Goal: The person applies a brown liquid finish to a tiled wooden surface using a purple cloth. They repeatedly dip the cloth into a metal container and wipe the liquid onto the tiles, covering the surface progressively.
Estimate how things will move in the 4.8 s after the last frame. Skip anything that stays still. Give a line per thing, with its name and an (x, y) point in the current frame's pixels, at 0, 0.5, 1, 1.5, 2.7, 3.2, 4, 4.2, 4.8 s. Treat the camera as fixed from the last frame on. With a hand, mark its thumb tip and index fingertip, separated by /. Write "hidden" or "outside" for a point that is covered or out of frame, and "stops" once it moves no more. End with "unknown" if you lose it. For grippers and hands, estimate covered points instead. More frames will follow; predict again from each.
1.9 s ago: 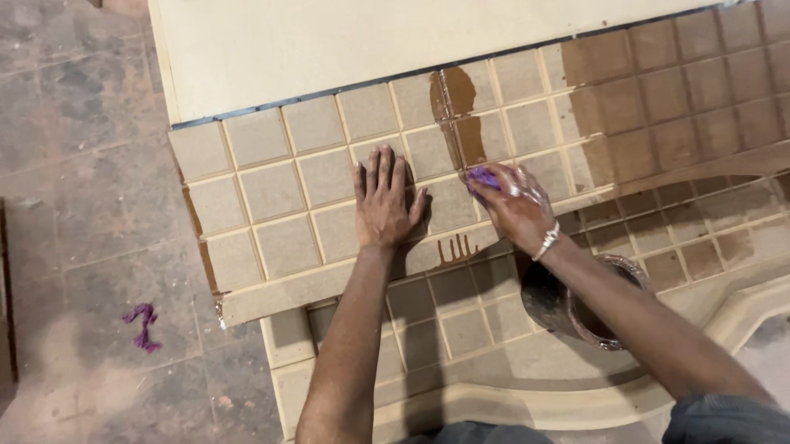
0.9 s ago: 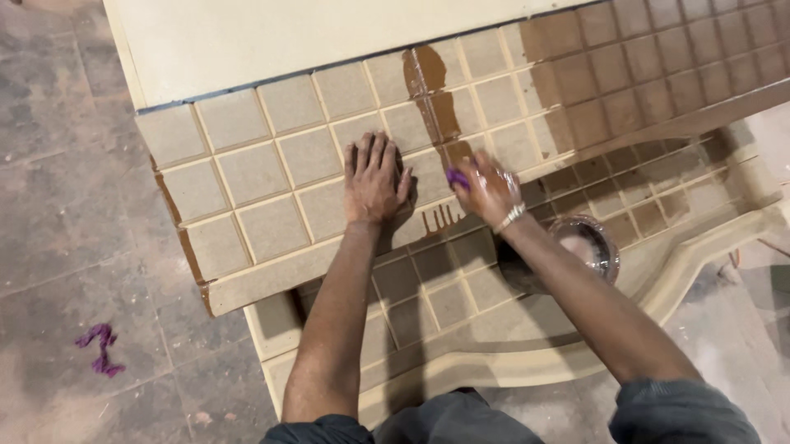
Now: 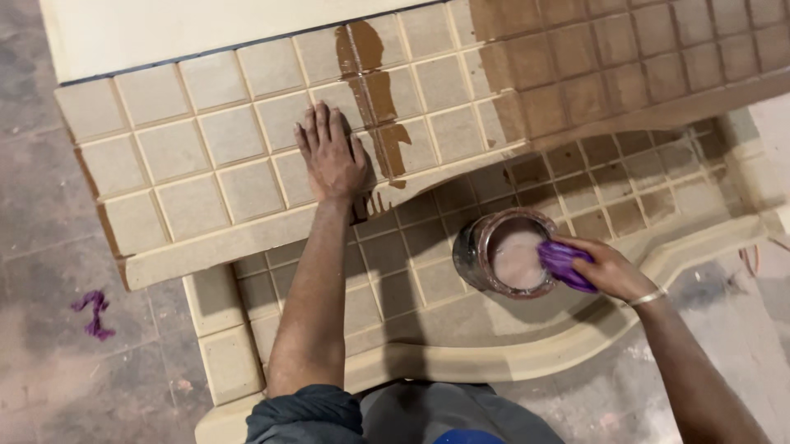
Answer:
purple cloth wad: (565, 264) (436, 176) (450, 157) (451, 158) (416, 24) (457, 84) (551, 251) (583, 256) (479, 38)
left hand: (353, 138)/(333, 109) (356, 143)/(339, 113) (359, 140)/(341, 111) (363, 141)/(345, 112) (374, 138)/(351, 108) (374, 138)/(351, 109) (370, 134)/(347, 104) (371, 135)/(348, 105) (378, 134)/(355, 105)
right hand: (572, 264)/(557, 239) (439, 188)/(428, 162) (456, 176)/(441, 156) (461, 167)/(438, 156) (443, 46)/(407, 26) (461, 99)/(447, 69) (561, 250)/(539, 234) (591, 247)/(574, 241) (474, 35)/(474, 11)

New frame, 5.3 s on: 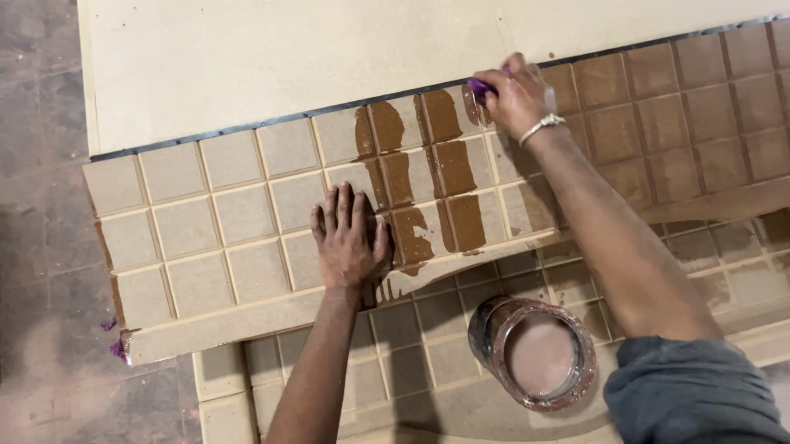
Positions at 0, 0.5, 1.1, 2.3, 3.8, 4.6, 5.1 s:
purple cloth wad: (481, 89) (504, 150) (515, 207) (520, 326) (324, 132) (317, 110) (327, 225)
left hand: (379, 221)/(356, 189) (380, 217)/(357, 188) (379, 218)/(356, 189) (373, 213)/(351, 184) (272, 217)/(253, 185) stops
right hand: (485, 99)/(474, 79) (518, 174)/(492, 147) (524, 232)/(500, 205) (529, 334)/(522, 317) (319, 134)/(318, 112) (321, 127)/(312, 109) (333, 244)/(316, 224)

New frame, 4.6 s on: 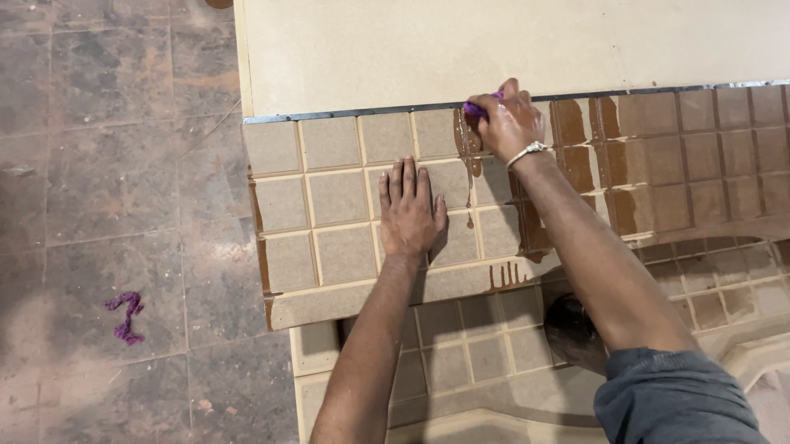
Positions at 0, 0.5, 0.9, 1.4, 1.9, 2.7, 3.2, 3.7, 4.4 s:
purple cloth wad: (479, 109) (484, 214) (495, 243) (513, 253) (623, 331) (666, 336) (422, 133) (420, 124) (441, 203)
left hand: (439, 198)/(420, 167) (437, 199)/(419, 168) (438, 199)/(421, 169) (438, 199)/(420, 169) (428, 198)/(411, 170) (399, 227)/(380, 197) (399, 212)/(374, 174) (397, 213)/(376, 178) (397, 212)/(381, 178)
right hand: (480, 124)/(472, 107) (484, 232)/(475, 212) (505, 264)/(483, 244) (516, 271)/(508, 250) (632, 341)/(633, 321) (690, 336)/(673, 318) (425, 150)/(422, 123) (429, 144)/(418, 121) (452, 223)/(425, 202)

